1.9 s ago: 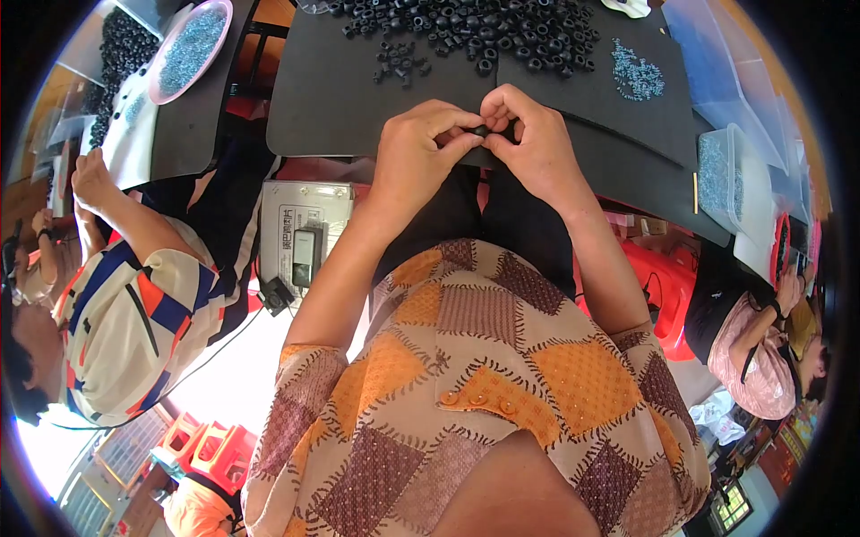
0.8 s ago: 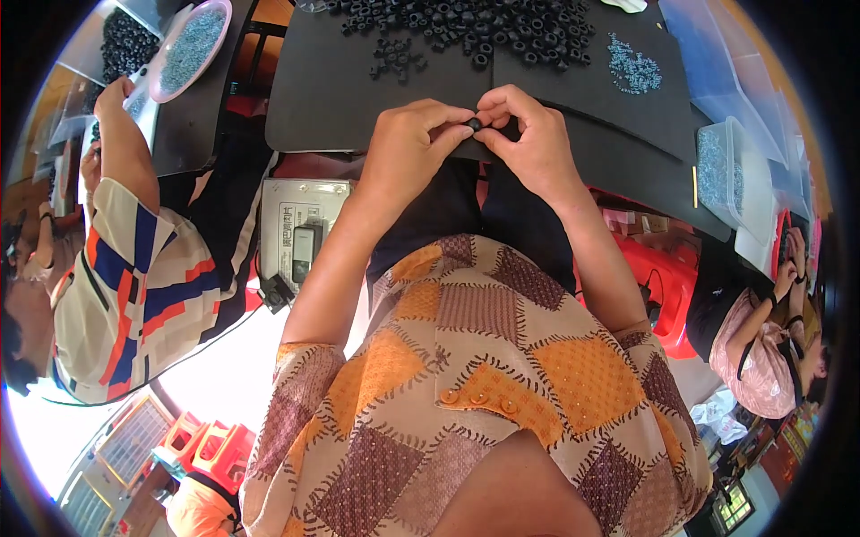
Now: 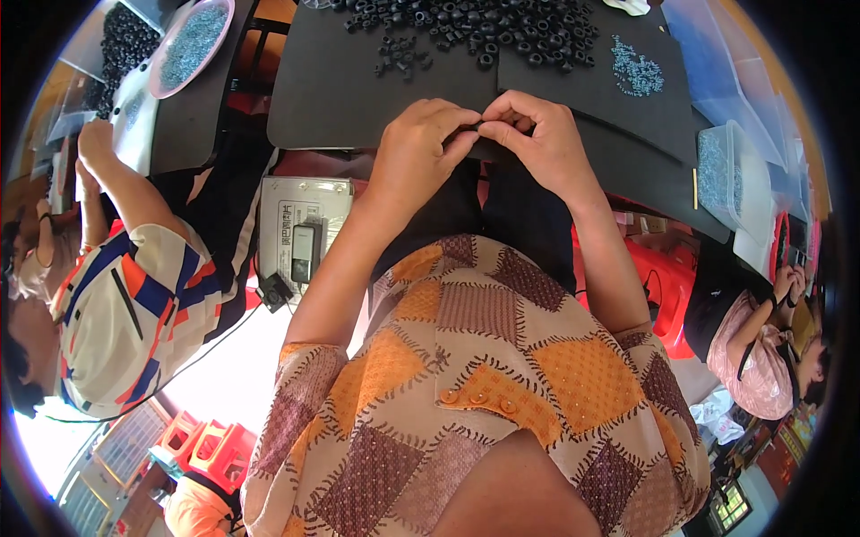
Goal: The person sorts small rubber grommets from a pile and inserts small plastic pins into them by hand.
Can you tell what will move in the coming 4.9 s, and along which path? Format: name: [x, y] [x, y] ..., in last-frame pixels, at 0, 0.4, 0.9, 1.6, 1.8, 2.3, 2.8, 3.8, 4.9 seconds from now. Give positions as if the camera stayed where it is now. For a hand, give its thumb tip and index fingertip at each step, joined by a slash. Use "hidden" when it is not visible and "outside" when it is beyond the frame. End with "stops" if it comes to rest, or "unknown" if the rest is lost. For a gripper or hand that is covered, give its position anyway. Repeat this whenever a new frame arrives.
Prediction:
black rubber grommet: [478, 124] [476, 126] [477, 120] [480, 110] [489, 106] hidden hidden hidden hidden
black rubber grommet: [486, 60] [486, 60] [486, 60] [486, 60] [486, 60] [486, 60] [483, 62] [472, 106] [473, 99]
left hand: [471, 135]/[471, 119] [472, 138]/[467, 120] [469, 144]/[463, 131] [466, 113]/[474, 119] [457, 103]/[475, 110] [473, 126]/[481, 115] [488, 76]/[483, 60] [474, 111]/[478, 94] [473, 105]/[480, 87]
right hand: [483, 128]/[487, 125] [487, 110]/[488, 102] [419, 72]/outside [478, 126]/[468, 95] [487, 119]/[480, 94] outside [621, 77]/[625, 75] outside [655, 70]/[655, 69]

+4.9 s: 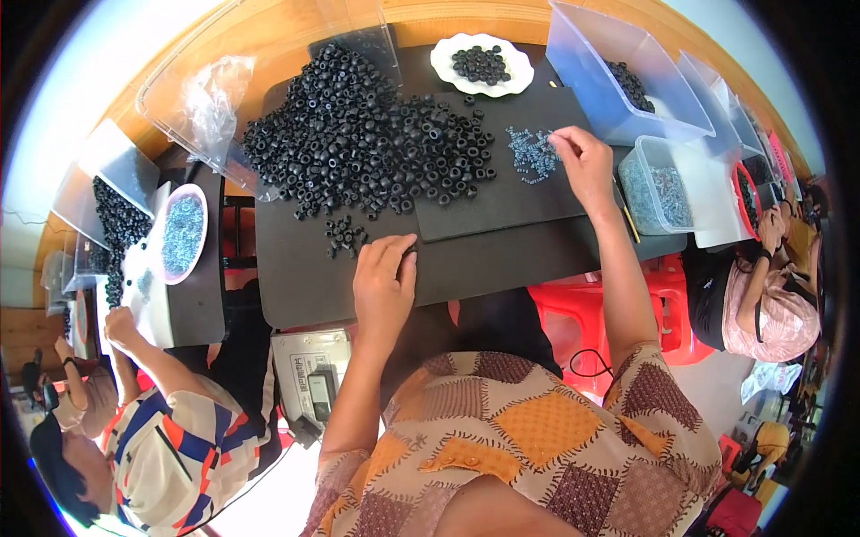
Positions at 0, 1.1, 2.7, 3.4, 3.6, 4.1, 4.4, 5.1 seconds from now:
black rubber grommet: [410, 250] [401, 253] [398, 270] [382, 293] [370, 293] [370, 290] [371, 291] [355, 291]
small blue spring: hidden hidden [441, 239] [390, 292] [377, 290] hidden hidden hidden
left hand: [411, 256]/[411, 239] [409, 253]/[408, 240] [398, 276]/[395, 254] [386, 299]/[382, 283] [374, 299]/[368, 280] [373, 297]/[368, 277] [376, 296]/[372, 276] [360, 298]/[352, 277]
right hand: [554, 139]/[555, 137] [531, 137]/[531, 133] [455, 229]/[454, 222] [397, 296]/[396, 288] [387, 289]/[382, 283] [381, 290]/[371, 279] [382, 290]/[376, 284] [375, 234]/[366, 223]

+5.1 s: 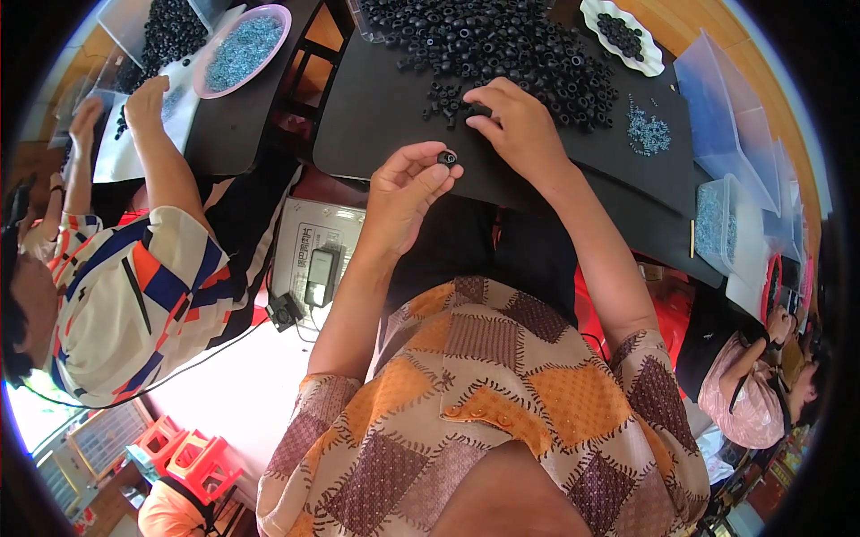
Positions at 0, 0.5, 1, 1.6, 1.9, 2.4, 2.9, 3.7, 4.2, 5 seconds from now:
black rubber grommet: [446, 158] [459, 150] [414, 131] [482, 154] [488, 157] [491, 158] [485, 160] [485, 161] [484, 163] [492, 174]
black plastic pin: hidden [464, 131] [459, 129] [509, 150] [507, 158] [504, 162] hidden hidden hidden hidden
left hand: [440, 171]/[440, 147] [450, 160]/[452, 138] [406, 142]/[400, 122] [471, 164]/[475, 140] [479, 166]/[483, 141] [483, 168]/[486, 147] [480, 165]/[483, 153] [473, 166]/[481, 149] [476, 170]/[480, 153] [486, 180]/[487, 164]
right hand: [477, 117]/[474, 103] [498, 137]/[497, 130] [459, 134]/[465, 119] [516, 158]/[509, 147] [515, 166]/[513, 153] [512, 167]/[511, 157] [498, 172]/[499, 154] [489, 170]/[492, 151] [488, 173]/[491, 152] [495, 181]/[498, 159]

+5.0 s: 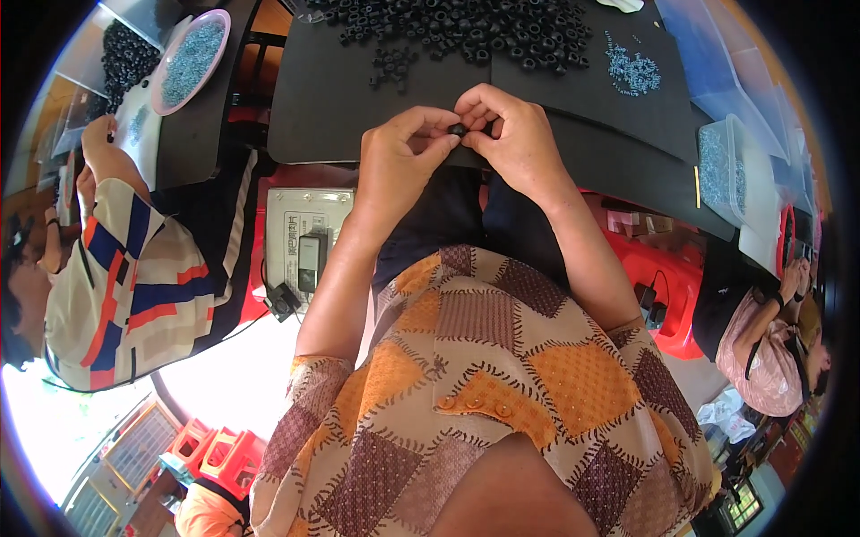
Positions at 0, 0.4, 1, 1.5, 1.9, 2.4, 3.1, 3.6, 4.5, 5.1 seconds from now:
black rubber grommet: [457, 130] [461, 129] [467, 119] [465, 119] [467, 122] [465, 122] [473, 126] [479, 129] [458, 105] [482, 123]
left hand: [451, 138]/[449, 121] [456, 137]/[455, 121] [458, 124]/[458, 107] [460, 130]/[459, 110] [462, 130]/[462, 115] [468, 131]/[466, 112] [477, 142]/[475, 126] [478, 140]/[474, 124] [460, 120]/[458, 112] [462, 121]/[475, 124]
right hand: [462, 137]/[460, 114] [469, 138]/[468, 114] [482, 137]/[487, 117] [480, 134]/[485, 118] [476, 127]/[473, 106] [474, 124]/[479, 118] [418, 50]/outside [468, 17]/outside [493, 73]/[494, 16] [478, 136]/[474, 108]

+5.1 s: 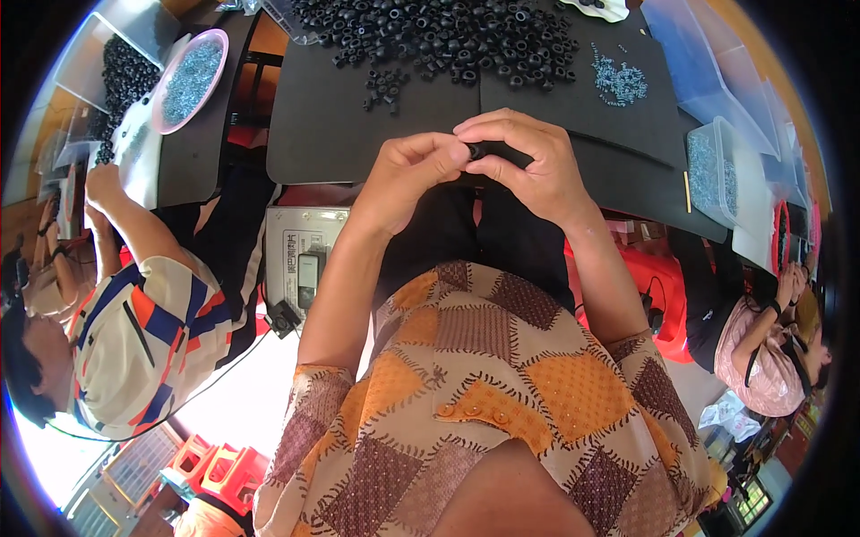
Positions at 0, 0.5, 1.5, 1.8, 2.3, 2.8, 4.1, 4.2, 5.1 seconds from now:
black rubber grommet: [474, 150] [606, 79] hidden hidden hidden hidden hidden hidden hidden
black rubber grommet: [516, 82] [516, 82] [520, 83] [479, 133] [444, 129] [453, 134] [380, 140] [383, 140] [428, 145]
black plastic pin: hidden hidden hidden hidden hidden hidden [399, 104] [400, 106] [441, 145]
left hand: [455, 148]/[468, 151] [456, 154]/[469, 139] [461, 157]/[475, 159] [463, 148]/[468, 132] [439, 141]/[439, 120] [449, 148]/[446, 121] [372, 152]/[369, 130] [375, 152]/[373, 128] [429, 160]/[425, 134]
right hand: [470, 163]/[466, 136] [600, 95]/[595, 74] [515, 93]/[521, 79] [484, 142]/[486, 126] [602, 104]/[604, 99] [569, 105]/[575, 100] [400, 111]/[401, 96] [401, 113]/[404, 99] [446, 152]/[447, 143]

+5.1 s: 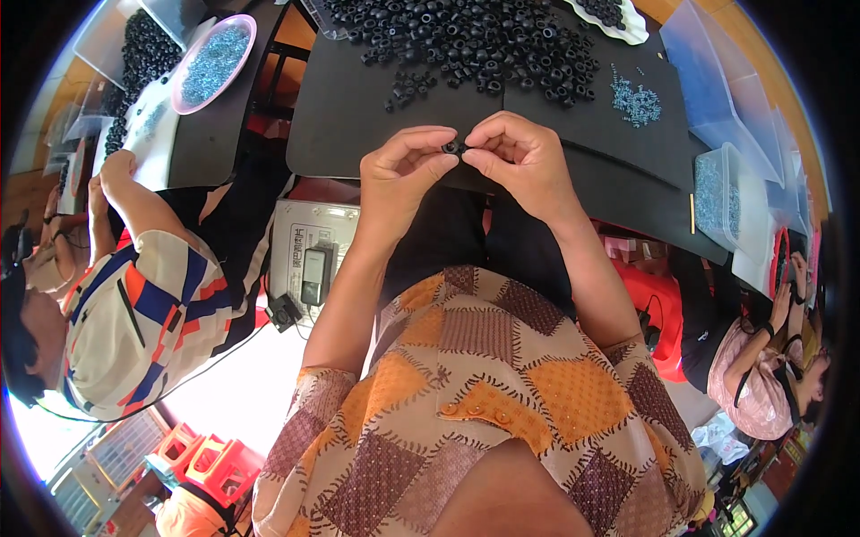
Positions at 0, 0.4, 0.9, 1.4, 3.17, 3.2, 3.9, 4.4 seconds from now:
black rubber grommet: [450, 146] [448, 145] [457, 145] [452, 145] [468, 144] [468, 144] [473, 145] [475, 141]
left hand: [449, 161]/[447, 136] [448, 161]/[445, 134] [452, 159]/[454, 137] [450, 157]/[448, 132] [463, 154]/[466, 137] stops

